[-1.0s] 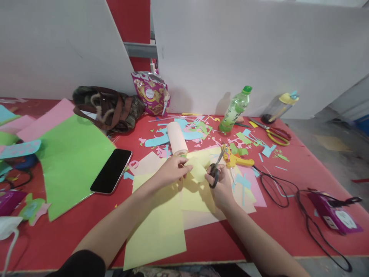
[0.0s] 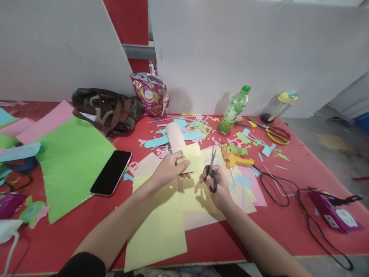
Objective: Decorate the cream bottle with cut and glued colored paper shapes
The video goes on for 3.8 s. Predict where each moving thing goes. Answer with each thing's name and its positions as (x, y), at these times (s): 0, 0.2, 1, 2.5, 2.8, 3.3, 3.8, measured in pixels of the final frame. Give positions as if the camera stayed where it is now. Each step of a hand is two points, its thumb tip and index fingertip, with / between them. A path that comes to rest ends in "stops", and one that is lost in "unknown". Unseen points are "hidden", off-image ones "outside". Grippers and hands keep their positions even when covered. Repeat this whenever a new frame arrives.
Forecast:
black-handled scissors: (210, 172) (205, 176) (202, 177) (202, 177) (202, 176) (201, 177) (200, 179)
left hand: (193, 161)/(190, 165) (190, 157)/(188, 160) (189, 158)/(189, 162) (191, 160)/(189, 164) (190, 161)/(189, 164) (188, 159)/(186, 161) (182, 155)/(181, 152)
right hand: (206, 175)/(212, 174) (207, 180)/(205, 178) (204, 182)/(203, 180) (203, 182)/(204, 181) (202, 182)/(204, 182) (201, 182)/(204, 182) (199, 184)/(204, 184)

